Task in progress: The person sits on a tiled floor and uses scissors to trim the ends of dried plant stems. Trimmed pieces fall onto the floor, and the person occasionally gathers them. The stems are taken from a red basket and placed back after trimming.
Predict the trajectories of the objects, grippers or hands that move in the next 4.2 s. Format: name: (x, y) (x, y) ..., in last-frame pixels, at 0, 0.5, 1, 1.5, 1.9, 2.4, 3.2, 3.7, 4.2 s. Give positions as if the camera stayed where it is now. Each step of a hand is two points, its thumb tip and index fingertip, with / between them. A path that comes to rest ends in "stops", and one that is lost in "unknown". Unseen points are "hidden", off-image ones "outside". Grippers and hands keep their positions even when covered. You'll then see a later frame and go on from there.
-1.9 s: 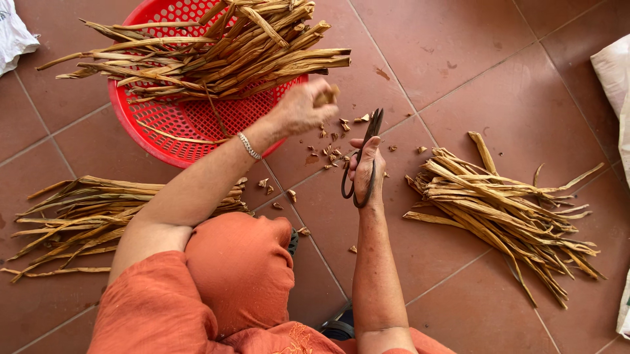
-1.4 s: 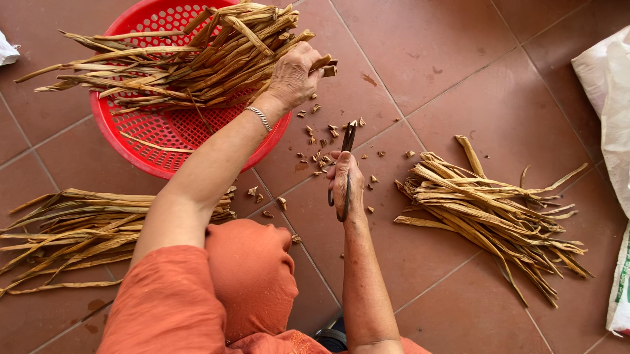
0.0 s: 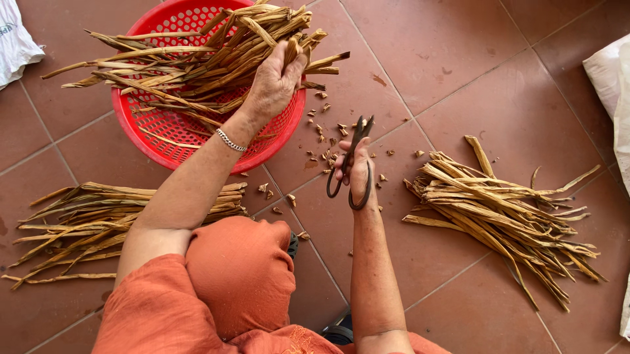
black metal scissors: (352, 159) (350, 167) (340, 156) (338, 160) (337, 158) (335, 159) (361, 158) (345, 165) (340, 159)
bunch of dried stems: (279, 71) (302, 68) (307, 107) (311, 114) (308, 108) (308, 109) (277, 105) (285, 93) (303, 109)
left hand: (308, 54)/(306, 59) (344, 52)/(342, 47) (337, 115)/(334, 117) (336, 122)/(337, 125) (331, 114)/(335, 115) (333, 118)/(331, 122) (301, 100)/(307, 99) (323, 82)/(319, 81) (328, 119)/(332, 119)
right hand: (366, 140)/(340, 145) (336, 152)/(346, 152) (336, 142)/(332, 135) (337, 148)/(331, 144) (335, 149)/(330, 135) (333, 149)/(328, 149) (380, 137)/(349, 146) (342, 146)/(332, 154) (334, 144)/(331, 138)

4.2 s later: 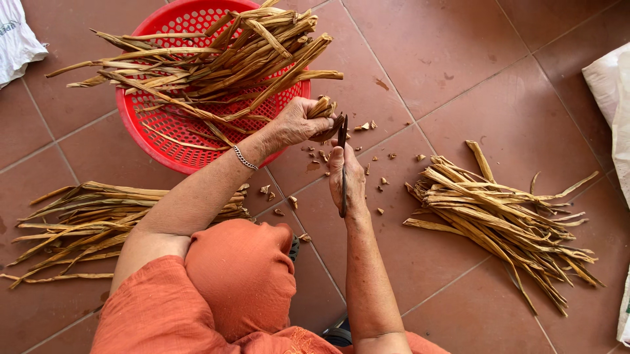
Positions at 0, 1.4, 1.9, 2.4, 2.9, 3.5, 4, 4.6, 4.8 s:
bunch of dried stems: (307, 112) (307, 115) (278, 90) (279, 70) (287, 75) (302, 93) (305, 112) stops
left hand: (332, 122)/(335, 122) (332, 125)/(326, 132) (304, 78)/(303, 80) (318, 51)/(311, 40) (316, 62)/(319, 38) (335, 102)/(332, 102) (334, 126)/(328, 128) (332, 132)/(330, 132) (329, 124)/(330, 123)
right hand: (338, 147)/(334, 141) (338, 154)/(329, 148) (362, 145)/(339, 151) (358, 150)/(338, 156) (356, 149)/(336, 155) (349, 149)/(336, 150) (334, 150)/(331, 143) (337, 152)/(329, 150) (351, 150)/(332, 154)

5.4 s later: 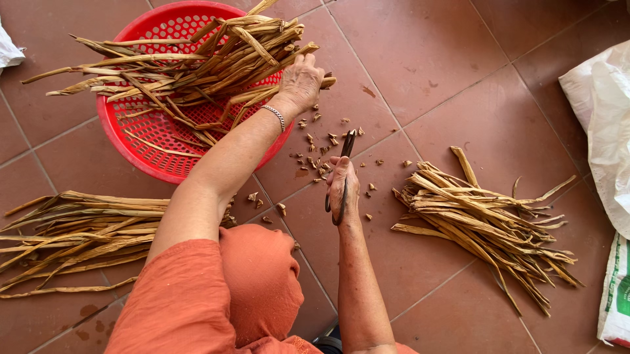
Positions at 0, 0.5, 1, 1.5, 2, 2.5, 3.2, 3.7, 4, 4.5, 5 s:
black metal scissors: (342, 174) (325, 168) (325, 167) (342, 164) (346, 162) (345, 160) (352, 172) (347, 172) (331, 174) (299, 179) (329, 163)
bunch of dried stems: (285, 90) (293, 116) (292, 118) (231, 82) hidden hidden (127, 224) hidden hidden hidden hidden
large bundle of dried stems: (212, 61) (212, 61) (212, 61) (212, 61) (212, 61) (212, 61) (212, 61) (212, 61) (200, 63) (202, 58) (218, 118)
left hand: (320, 78)/(322, 76) (323, 127)/(317, 128) (321, 128)/(317, 132) (257, 50)/(261, 52) unknown
right hand: (346, 159)/(331, 161) (320, 153)/(322, 144) (320, 154)/(318, 156) (349, 146)/(332, 148) (355, 143)/(335, 146) (351, 143)/(335, 146) (354, 154)/(343, 161) (333, 161)/(335, 166) (314, 168)/(318, 168) (283, 174)/(289, 163) (321, 150)/(317, 147)

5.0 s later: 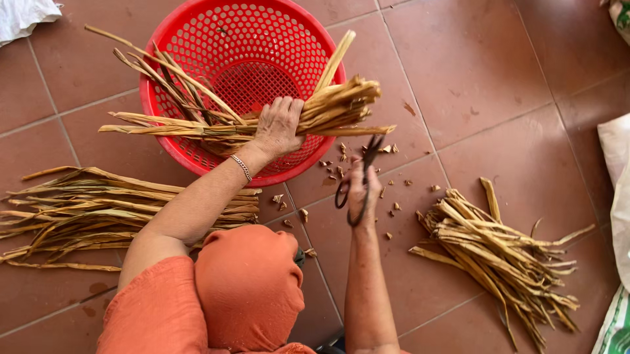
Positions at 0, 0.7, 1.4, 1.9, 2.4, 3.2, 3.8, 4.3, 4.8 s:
black metal scissors: (360, 177) (377, 179) (379, 193) (377, 196) (384, 193) (373, 191) (367, 191) (384, 187) (392, 186)
large bundle of dried stems: (266, 120) (273, 135) stops
small bunch of dried stems: hidden (346, 112) (373, 155) (375, 153) (351, 132) (358, 128) (358, 140) (326, 100) (38, 191)
left hand: (304, 135)/(303, 101) (354, 115)/(354, 107) (384, 163)/(375, 158) (382, 157)/(381, 157) (365, 124)/(365, 130) (370, 135)/(364, 135) (375, 149)/(367, 155) (351, 92)/(356, 102) (40, 182)/(22, 179)
right hand: (356, 164)/(350, 159) (383, 168)/(370, 155) (379, 182)/(369, 169) (379, 189)/(373, 165) (394, 187)/(372, 176) (373, 176)/(369, 164) (369, 176)/(356, 176) (403, 178)/(372, 174) (412, 171)/(383, 169)

